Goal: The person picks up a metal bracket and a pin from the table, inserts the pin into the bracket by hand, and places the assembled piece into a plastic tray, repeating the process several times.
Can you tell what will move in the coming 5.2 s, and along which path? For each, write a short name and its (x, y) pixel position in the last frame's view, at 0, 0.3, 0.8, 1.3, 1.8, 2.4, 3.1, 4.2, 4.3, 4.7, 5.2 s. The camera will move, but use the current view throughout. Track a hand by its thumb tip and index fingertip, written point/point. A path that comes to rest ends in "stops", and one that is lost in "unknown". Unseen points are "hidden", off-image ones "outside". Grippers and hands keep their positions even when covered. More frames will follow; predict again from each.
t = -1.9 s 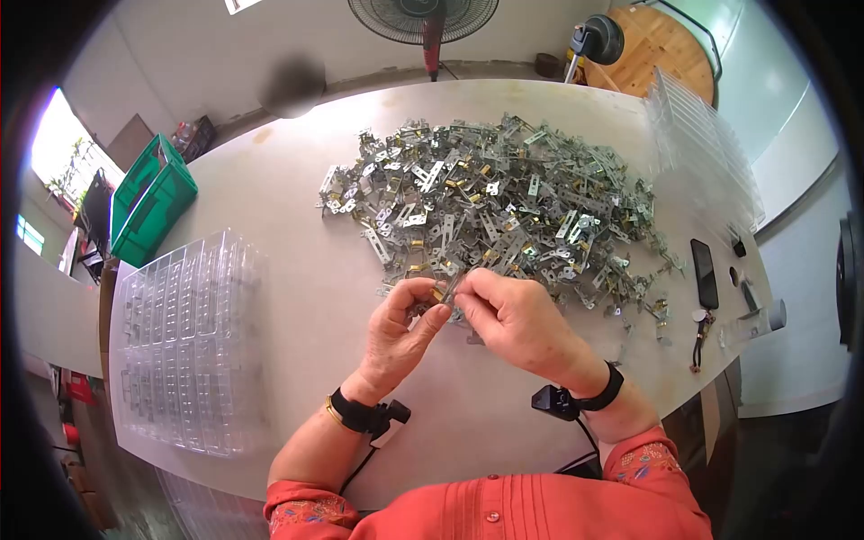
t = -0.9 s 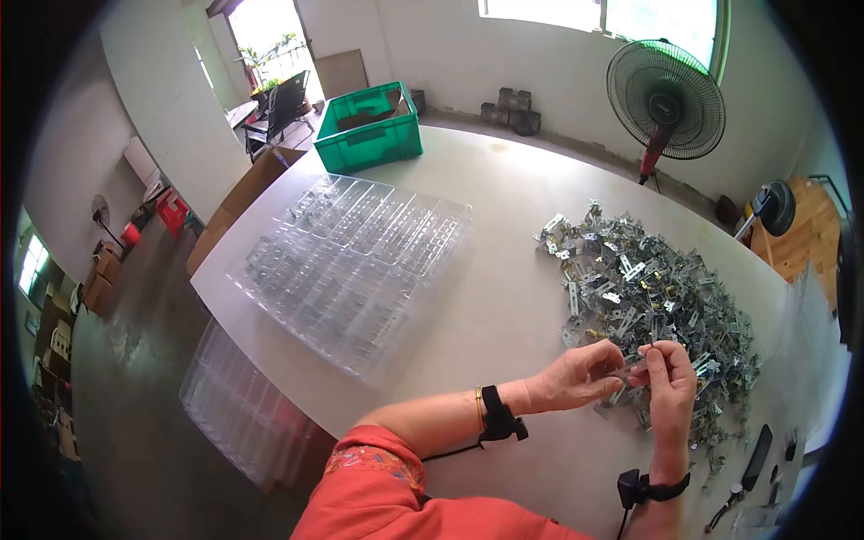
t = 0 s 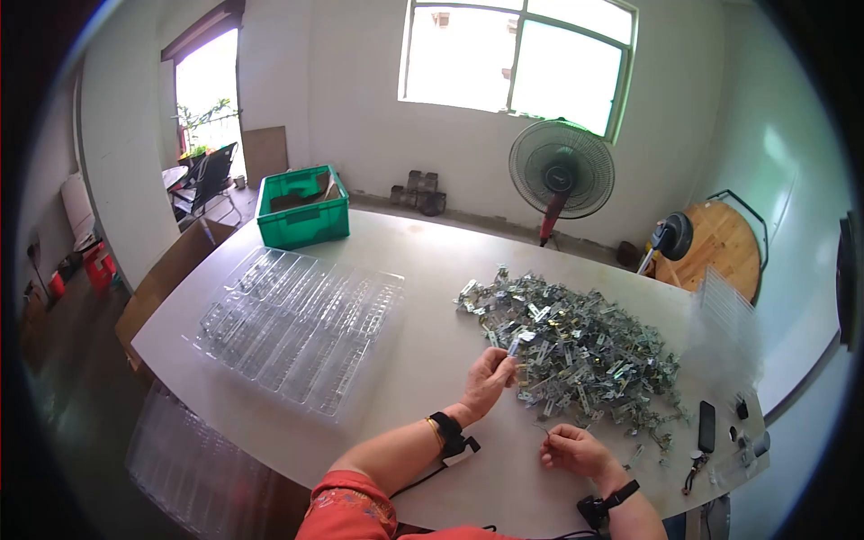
slotted metal bracket: (514, 347) (504, 345) (502, 344) (506, 344) (507, 346) (512, 346) (512, 340) (270, 253) (271, 259) (268, 266) (274, 273)
thin metal pin: (545, 432) (539, 428) (539, 420) (540, 416) (525, 416) (528, 435) stops
left hand: (511, 358)/(512, 359) (503, 353)/(504, 355) (503, 353)/(502, 357) (506, 354)/(504, 358) (507, 356)/(505, 360) (510, 356)/(509, 358) (510, 351)/(510, 355) (271, 258)/(264, 259) (270, 264)/(263, 266) (270, 274)/(262, 274) (273, 280)/(266, 281)
right hand: (554, 437)/(548, 439) (545, 435)/(540, 437) (547, 427)/(539, 431) (550, 421)/(542, 424) (533, 421)/(525, 424) (533, 434)/(529, 437) stops

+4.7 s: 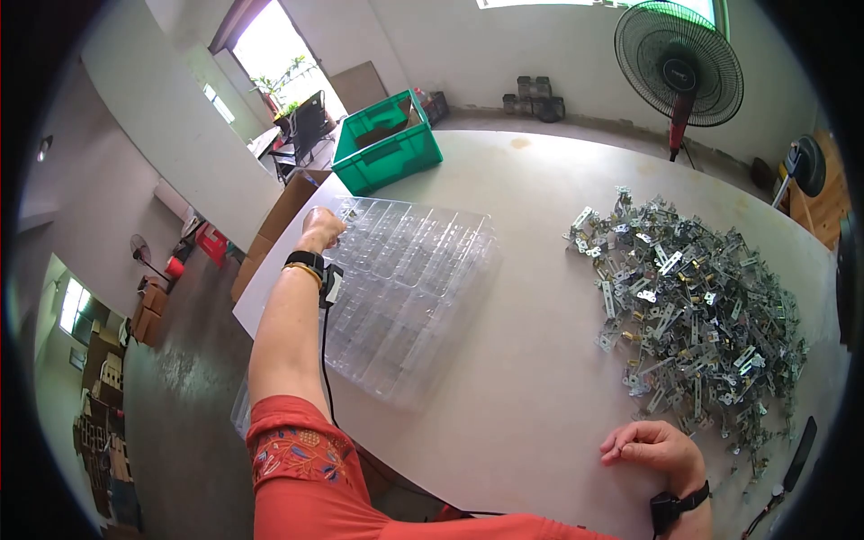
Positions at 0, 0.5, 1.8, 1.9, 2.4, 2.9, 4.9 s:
left hand: (344, 227)/(337, 228) (349, 233)/(342, 235) (726, 338)/(718, 330) (715, 324)/(709, 318) (667, 358)/(657, 350) (670, 366)/(657, 360) (668, 353)/(668, 363)

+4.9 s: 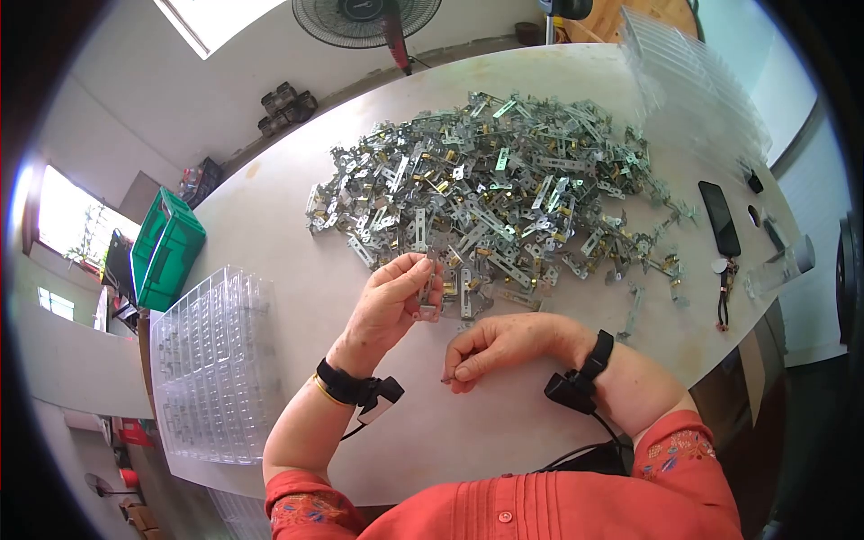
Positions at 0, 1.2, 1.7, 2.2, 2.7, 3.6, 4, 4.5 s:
slotted metal bracket: (431, 288) (380, 274) (388, 267) (395, 273) (420, 284) (412, 295) stops
thin metal pin: (447, 379) (410, 342) (386, 248) (400, 248) (421, 272) (432, 253) (432, 255) (439, 252)
left hand: (424, 260)/(435, 268) (365, 258)/(370, 255) (370, 260)/(377, 256) (382, 262)/(386, 258) (412, 279)/(411, 277) (399, 273)/(399, 271) stops
right hand: (456, 375)/(456, 384) (420, 340)/(415, 344) (403, 248)/(399, 245) (415, 252)/(414, 246) (432, 275)/(429, 260) (441, 248)/(447, 253) (443, 258)/(444, 260) (448, 261)/(448, 260)

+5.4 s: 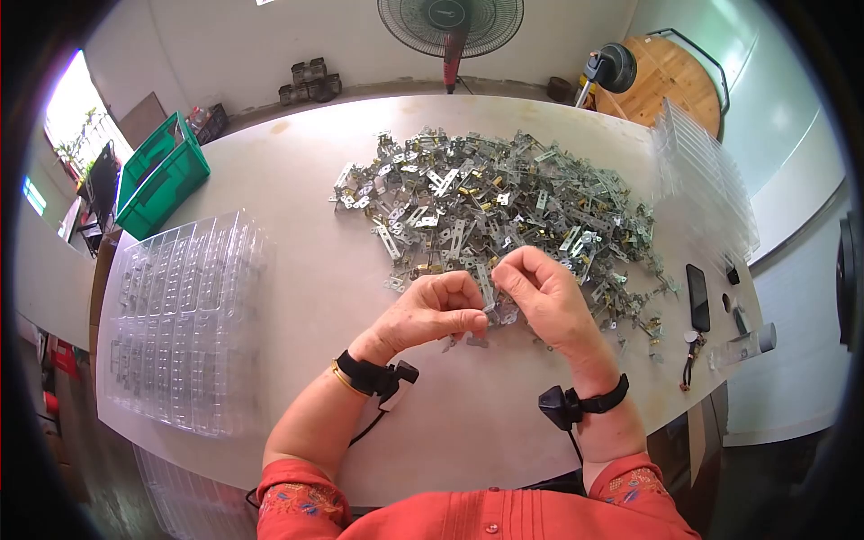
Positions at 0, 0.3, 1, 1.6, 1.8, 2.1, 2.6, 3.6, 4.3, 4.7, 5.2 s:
slotted metal bracket: (479, 313) (466, 305) (467, 261) (451, 279) (452, 282) (453, 283) (469, 283) (436, 276) (441, 281) (455, 290) (472, 288)
thin metal pin: (493, 267) (490, 276) (510, 245) (498, 258) (492, 261) (488, 263) (487, 267) (490, 263) (489, 263) (496, 270) (498, 260)
left hand: (485, 313)/(475, 310) (471, 288)/(465, 290) (443, 259)/(467, 249) (441, 254)/(455, 269) (446, 256)/(457, 277) (449, 258)/(457, 280) (464, 272)/(464, 289) (436, 251)/(448, 273) (443, 256)/(451, 278) (458, 270)/(460, 288) (469, 286)/(463, 300)
right hand: (496, 274)/(496, 284) (501, 280)/(504, 276) (519, 251)/(509, 255) (511, 258)/(506, 264) (503, 265)/(501, 267) (498, 272)/(498, 271) (496, 271)/(492, 265) (497, 268)/(495, 271) (499, 273)/(496, 274) (506, 273)/(498, 265) (506, 260)/(490, 265)

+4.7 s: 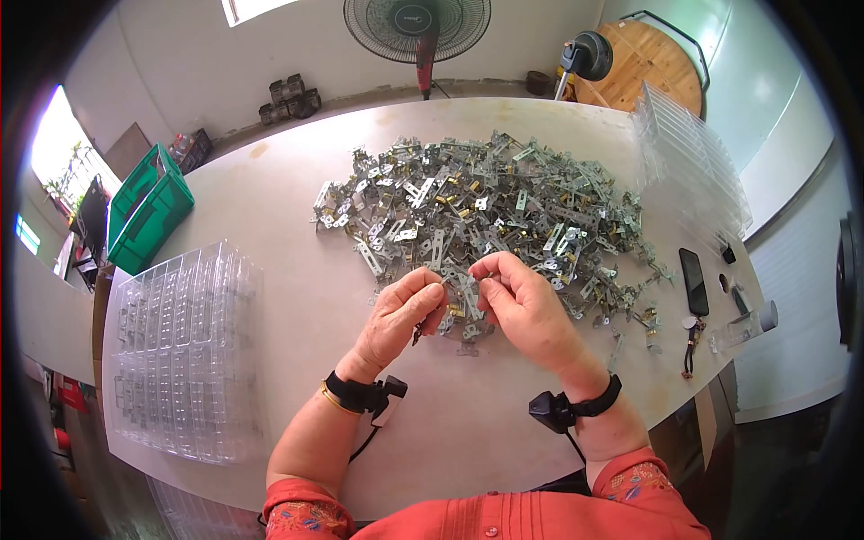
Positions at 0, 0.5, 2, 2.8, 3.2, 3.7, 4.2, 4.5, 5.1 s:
slotted metal bracket: (435, 304) (452, 301) (465, 292) (458, 267) (468, 270) (462, 280) (483, 277) (506, 289) (388, 315)
thin metal pin: (475, 279) (476, 270) (486, 254) (474, 271) (478, 276) (487, 264) (499, 246) (518, 251) (527, 305)
left hand: (435, 284)/(440, 301) (448, 299)/(445, 312) (450, 293)/(462, 310) (447, 286)/(443, 288) (451, 289)/(448, 290) (446, 285)/(444, 286) (472, 296)/(473, 303) (490, 318)/(478, 299) (398, 344)/(385, 333)
right hand: (486, 281)/(478, 274) (484, 269)/(469, 274) (493, 256)/(485, 258) (483, 279)/(483, 274) (486, 282)/(489, 280) (494, 267)/(496, 268) (509, 245)/(501, 250) (526, 249)/(518, 256) (526, 307)/(518, 311)

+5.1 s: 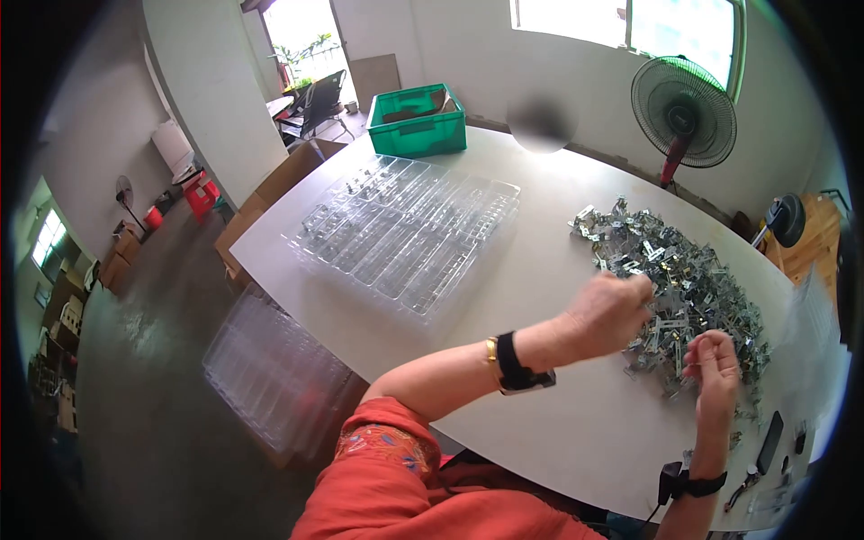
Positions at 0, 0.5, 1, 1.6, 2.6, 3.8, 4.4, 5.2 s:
slotted metal bracket: (648, 290) (389, 184) (347, 216) (345, 215) hidden hidden hidden hidden
slotted metal bracket: hidden hidden hidden hidden hidden (632, 317) (639, 316) (654, 357)
thin metal pin: (703, 339) (580, 424) (588, 422) (592, 418) (593, 417) (601, 416) (608, 412) (688, 351)
left hand: (642, 311)/(639, 301) (400, 199)/(395, 199) (348, 223)/(340, 225) (352, 230)/(344, 230) (509, 231)/(499, 229) (640, 311)/(625, 310) (645, 298)/(637, 303) (650, 350)/(643, 362)
right hand: (703, 339)/(696, 341) (592, 423)/(587, 426) (597, 422)/(592, 427) (601, 417)/(596, 423) (604, 417)/(596, 424) (612, 417)/(602, 425) (620, 413)/(608, 421) (690, 360)/(686, 352)

